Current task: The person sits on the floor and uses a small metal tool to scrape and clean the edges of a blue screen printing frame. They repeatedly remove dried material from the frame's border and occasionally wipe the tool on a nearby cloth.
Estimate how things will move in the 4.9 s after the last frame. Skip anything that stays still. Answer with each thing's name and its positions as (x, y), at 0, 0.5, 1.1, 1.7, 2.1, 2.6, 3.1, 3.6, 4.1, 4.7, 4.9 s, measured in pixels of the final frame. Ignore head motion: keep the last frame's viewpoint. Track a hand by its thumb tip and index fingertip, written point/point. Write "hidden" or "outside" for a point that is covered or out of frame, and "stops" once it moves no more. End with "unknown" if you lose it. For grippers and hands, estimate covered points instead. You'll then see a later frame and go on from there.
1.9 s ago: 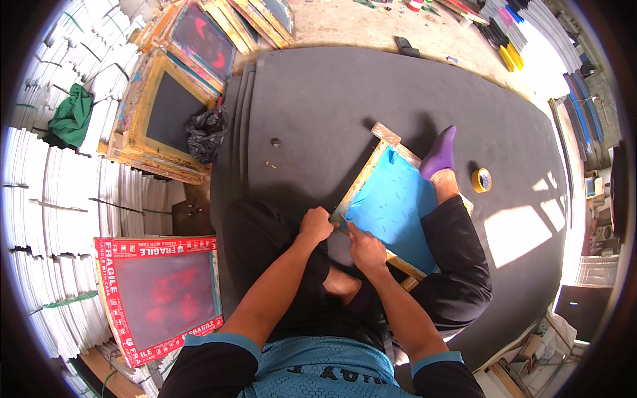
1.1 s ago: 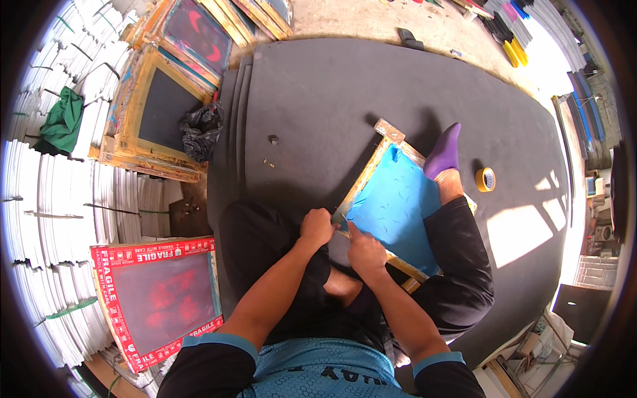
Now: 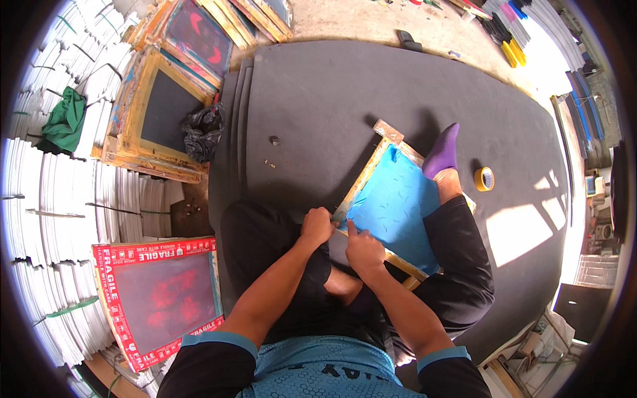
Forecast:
wooden screen printing frame with blue mesh: (397, 207) (396, 205) (395, 205) (407, 205) (409, 209) (406, 208) (397, 175) (411, 170) (401, 162) stops
red-handled screwdriver: (349, 235) (354, 232) (360, 236) (382, 237) (405, 240) (440, 242) (450, 193) (430, 209) (437, 193) (407, 191) (404, 194)
left hand: (336, 224)/(330, 219) (337, 224)/(328, 221) (340, 213)/(328, 206) (341, 216)/(332, 202) (345, 232)/(347, 209) (348, 237)/(350, 223) (357, 228)/(353, 215) (381, 209)/(377, 193) (361, 220)/(366, 201) stops
right hand: (352, 238)/(352, 223) (354, 235)/(352, 220) (357, 241)/(359, 225) (375, 239)/(382, 238) (397, 241)/(405, 238) (430, 241)/(437, 241) (438, 198)/(443, 197) (417, 210)/(426, 206) (423, 193)/(429, 191) (397, 197)/(403, 194) (399, 199)/(407, 195)

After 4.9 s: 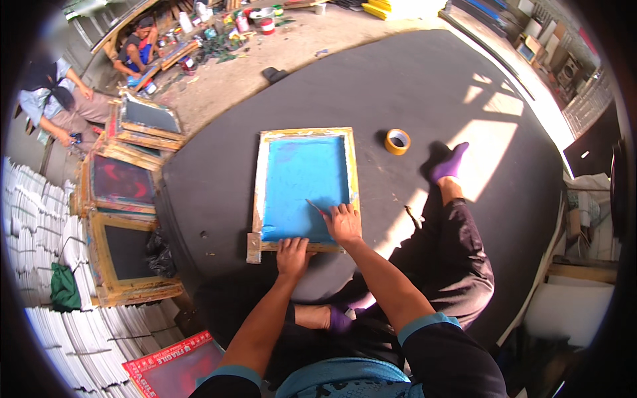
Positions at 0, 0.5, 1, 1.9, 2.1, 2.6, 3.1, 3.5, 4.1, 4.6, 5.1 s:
wooden screen printing frame with blue mesh: (306, 187) (303, 178) stops
red-handled screwdriver: (323, 213) (323, 200) stops
dark metal pliers: (413, 218) (413, 218) (394, 228) (352, 247) (352, 245) (351, 244) (350, 246) (338, 255) (299, 261) (352, 247) (350, 243)
left hand: (313, 253)/(306, 239) (315, 239)/(308, 227) (315, 236)/(307, 222) (314, 236)/(308, 223) (314, 236)/(308, 223) (314, 236)/(308, 223) (313, 237)/(307, 224) (318, 237)/(316, 229) (251, 246)/(251, 246) (258, 236)/(251, 235) (261, 239)/(251, 233)
right hand: (330, 217)/(336, 208) (411, 227)/(420, 213) (387, 235)/(393, 233) (347, 251)/(349, 242) (347, 250)/(350, 240) (345, 246)/(348, 249) (343, 245)/(343, 251) (331, 253)/(332, 259) (297, 258)/(298, 260) (343, 247)/(347, 252) (344, 245)/(350, 248)

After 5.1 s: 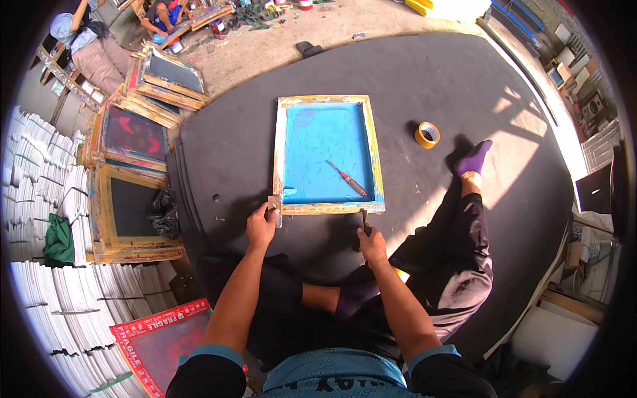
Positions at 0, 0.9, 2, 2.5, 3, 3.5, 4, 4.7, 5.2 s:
dark metal pliers: (366, 228) (365, 232) (338, 235) (360, 229) stops
left hand: (278, 210)/(268, 203) (277, 213)/(267, 205) (247, 212)/(242, 216) (276, 211)/(270, 211) stops
right hand: (360, 229)/(365, 233) (360, 230)/(358, 236) (330, 234)/(332, 237) (354, 227)/(355, 233) (355, 229)/(357, 233) (355, 228)/(354, 232) (356, 227)/(364, 228) (361, 232)/(369, 227) (360, 232)/(364, 227)

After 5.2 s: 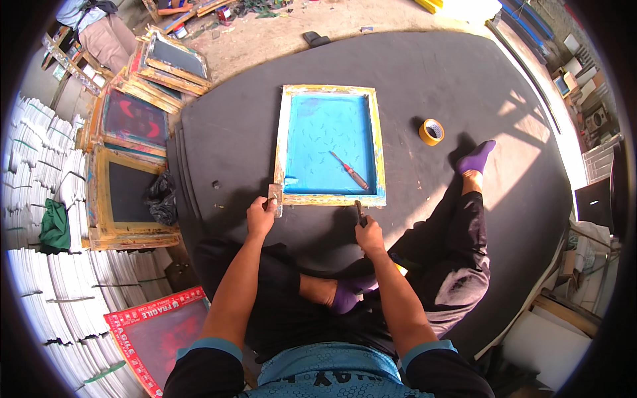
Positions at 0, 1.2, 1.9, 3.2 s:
dark metal pliers: (360, 218) (292, 225) (357, 225) (337, 229)
left hand: (274, 200)/(270, 203) (272, 195)/(269, 199) (276, 198)/(268, 194) (285, 201)/(280, 194)
right hand: (358, 224)/(362, 220) (289, 223)/(288, 220) (351, 223)/(352, 226) (331, 233)/(330, 230)

